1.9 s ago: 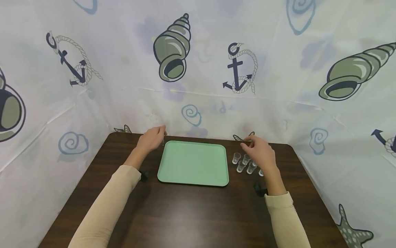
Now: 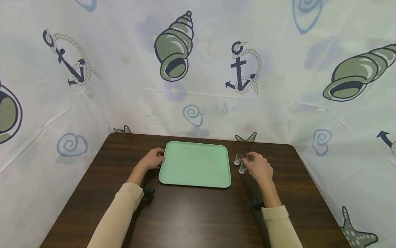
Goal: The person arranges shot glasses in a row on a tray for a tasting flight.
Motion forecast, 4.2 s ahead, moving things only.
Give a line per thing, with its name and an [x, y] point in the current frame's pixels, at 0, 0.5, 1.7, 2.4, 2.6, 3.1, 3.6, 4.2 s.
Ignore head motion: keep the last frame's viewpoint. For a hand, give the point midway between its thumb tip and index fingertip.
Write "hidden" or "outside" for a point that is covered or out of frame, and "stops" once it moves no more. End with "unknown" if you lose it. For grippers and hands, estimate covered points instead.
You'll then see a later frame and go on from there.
clear shot glass: [243, 168] [243, 168] [243, 168] [243, 167] [243, 166] [243, 165] [240, 163] [224, 156]
right hand: [239, 157] [238, 160] [236, 165] [237, 164] [237, 164] [236, 162] [233, 160] [216, 152]

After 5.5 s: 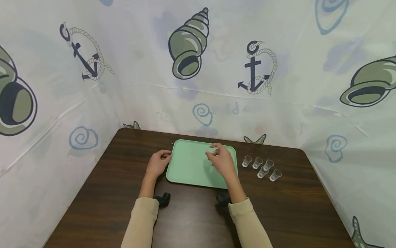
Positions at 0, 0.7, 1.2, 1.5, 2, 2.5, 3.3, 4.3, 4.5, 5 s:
clear shot glass: [212, 153] [205, 154] [197, 153] [191, 154] [184, 155] [183, 155] [181, 158] stops
right hand: [203, 149] [197, 151] [190, 150] [184, 150] [177, 153] [177, 153] [178, 158] [199, 157] [204, 156] [221, 153]

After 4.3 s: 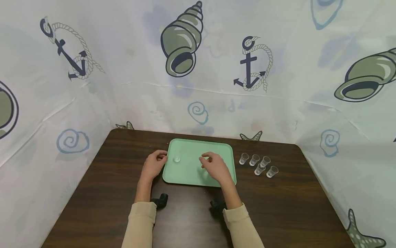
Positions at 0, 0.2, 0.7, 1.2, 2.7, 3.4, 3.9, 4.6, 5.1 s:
clear shot glass: [244, 158] [244, 158] [244, 158] hidden [242, 160] [242, 160] [241, 158] [238, 156] [229, 158]
right hand: [195, 157] [200, 155] [218, 152] [234, 151] [238, 157] [238, 157] [237, 155] [231, 154] [223, 153]

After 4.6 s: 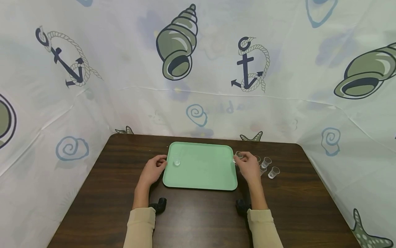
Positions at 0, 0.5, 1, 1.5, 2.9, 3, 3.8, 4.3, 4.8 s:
clear shot glass: [238, 157] [229, 159] [220, 159] [211, 161] [189, 162] [188, 162] stops
right hand: [231, 155] [223, 154] [213, 155] [204, 156] [181, 159] [181, 160] [179, 159] [181, 161] [188, 164]

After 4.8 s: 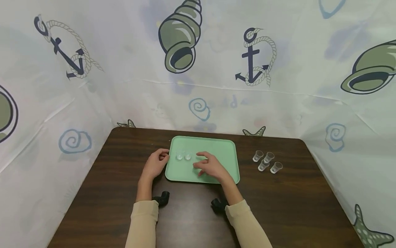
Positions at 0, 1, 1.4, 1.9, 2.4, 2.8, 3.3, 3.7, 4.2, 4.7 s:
right hand: [190, 158] [242, 150] [256, 154] [259, 159] [258, 160] [257, 161] [254, 163] [254, 163] [255, 160] [254, 159]

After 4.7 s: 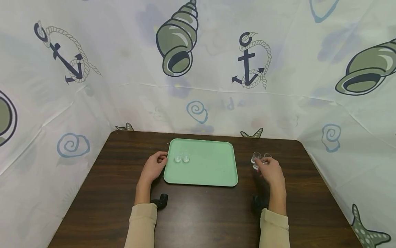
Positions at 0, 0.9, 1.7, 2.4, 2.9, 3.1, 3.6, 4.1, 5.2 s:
clear shot glass: [259, 164] [245, 154] [226, 152] [210, 154] [202, 156] [201, 156] [197, 157] stops
right hand: [252, 160] [239, 151] [218, 151] [201, 153] [194, 155] [193, 154] [190, 156] [188, 156] [200, 158]

